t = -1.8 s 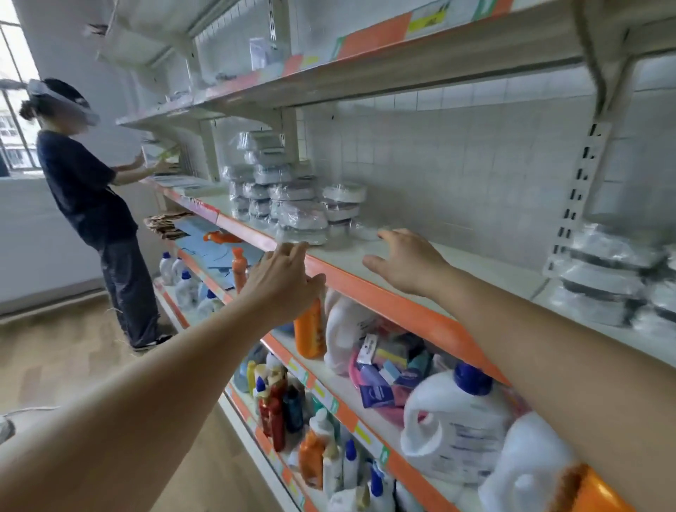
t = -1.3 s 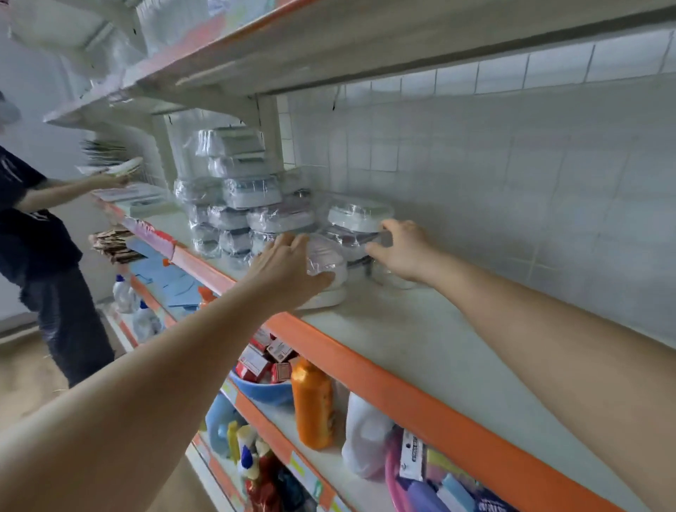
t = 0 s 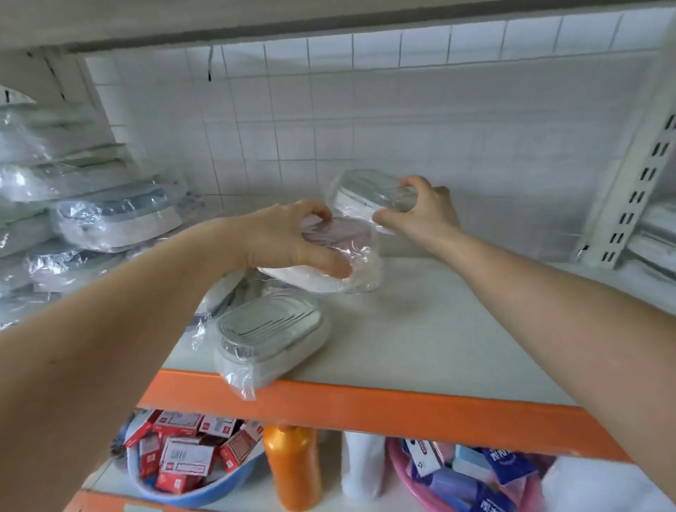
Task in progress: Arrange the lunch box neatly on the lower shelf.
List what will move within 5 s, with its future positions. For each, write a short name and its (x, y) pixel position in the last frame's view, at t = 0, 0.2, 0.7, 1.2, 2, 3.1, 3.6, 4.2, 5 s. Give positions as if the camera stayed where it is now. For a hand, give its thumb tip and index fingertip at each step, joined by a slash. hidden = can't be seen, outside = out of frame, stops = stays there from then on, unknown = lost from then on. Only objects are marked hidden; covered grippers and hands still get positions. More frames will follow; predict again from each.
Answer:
wrapped oval box with mauve lid: (324, 254) (421, 244) outside outside outside outside outside hidden outside
wrapped oval box with green lid: (370, 197) (457, 203) outside outside outside hidden outside stops
left hand: (352, 277)/(341, 222) (447, 280)/(427, 209) outside outside outside outside outside unknown
right hand: (377, 210)/(397, 177) (467, 225)/(493, 186) outside outside outside outside outside unknown

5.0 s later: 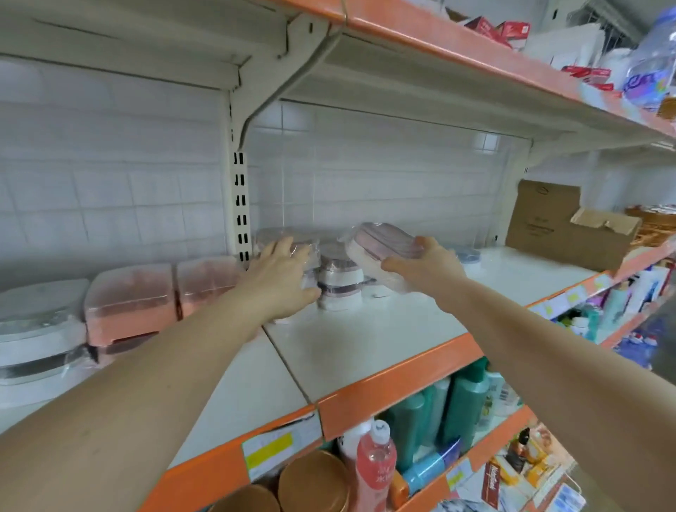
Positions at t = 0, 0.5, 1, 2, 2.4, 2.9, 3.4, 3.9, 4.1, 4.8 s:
wrapped oval box with mauve lid: (382, 253) (338, 243) (333, 245) hidden hidden hidden hidden hidden hidden hidden
left hand: (323, 286)/(311, 237) (313, 270)/(305, 233) (320, 279)/(308, 233) unknown
right hand: (386, 257)/(412, 237) (330, 236)/(355, 227) (330, 245)/(339, 231) unknown

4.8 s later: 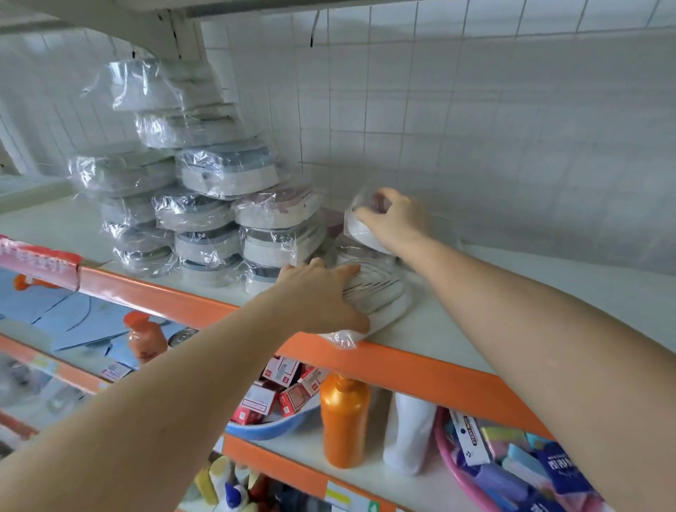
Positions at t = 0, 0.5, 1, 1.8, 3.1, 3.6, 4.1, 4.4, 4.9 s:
wrapped oval box with green lid: (367, 299) (531, 270) outside hidden outside outside stops
wrapped oval box with mauve lid: (372, 221) (645, 205) outside hidden hidden hidden hidden hidden hidden
left hand: (374, 316)/(364, 251) (555, 299)/(536, 222) unknown
right hand: (354, 207)/(369, 193) (616, 205)/(649, 172) outside unknown

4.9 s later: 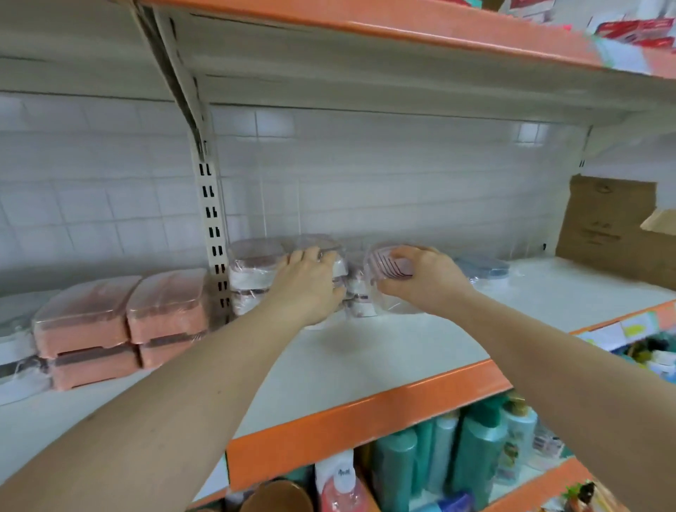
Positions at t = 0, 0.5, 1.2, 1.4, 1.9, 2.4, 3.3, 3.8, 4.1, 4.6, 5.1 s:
wrapped oval box with mauve lid: (394, 277) (371, 251) (373, 252) stops
left hand: (344, 279)/(333, 246) (343, 264)/(339, 239) (349, 273)/(334, 236) (321, 276)/(302, 235) outside unknown
right hand: (375, 276)/(386, 252) (358, 248)/(363, 241) (351, 246)/(354, 246) (338, 246)/(339, 228) outside unknown

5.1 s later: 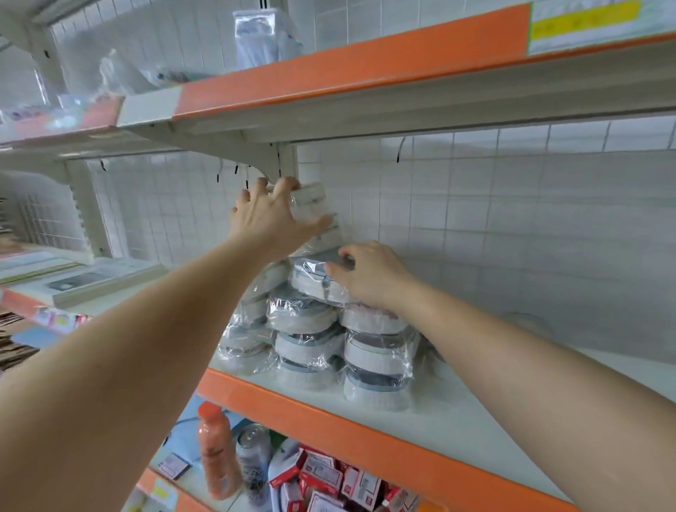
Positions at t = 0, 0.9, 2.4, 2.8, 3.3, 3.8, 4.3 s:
wrapped oval box with green lid: (296, 203) (473, 247) outside hidden hidden hidden hidden
wrapped oval box with green lid: (526, 350) (526, 350) outside hidden hidden hidden hidden
left hand: (330, 214)/(296, 180) (483, 275)/(466, 229) outside unknown
right hand: (324, 262)/(337, 255) (533, 330)/(546, 309) outside unknown

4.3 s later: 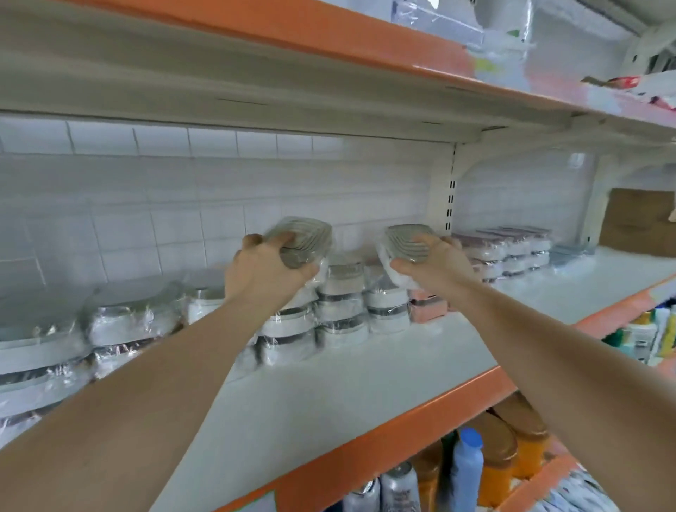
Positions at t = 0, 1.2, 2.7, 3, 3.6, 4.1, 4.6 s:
wrapped oval box with green lid: (299, 243) (164, 245) outside stops
wrapped oval box with green lid: (408, 251) (386, 264) hidden hidden hidden hidden hidden
left hand: (318, 256)/(295, 227) (191, 251)/(156, 223) outside unknown
right hand: (392, 257)/(413, 231) (276, 244)/(283, 231) outside unknown

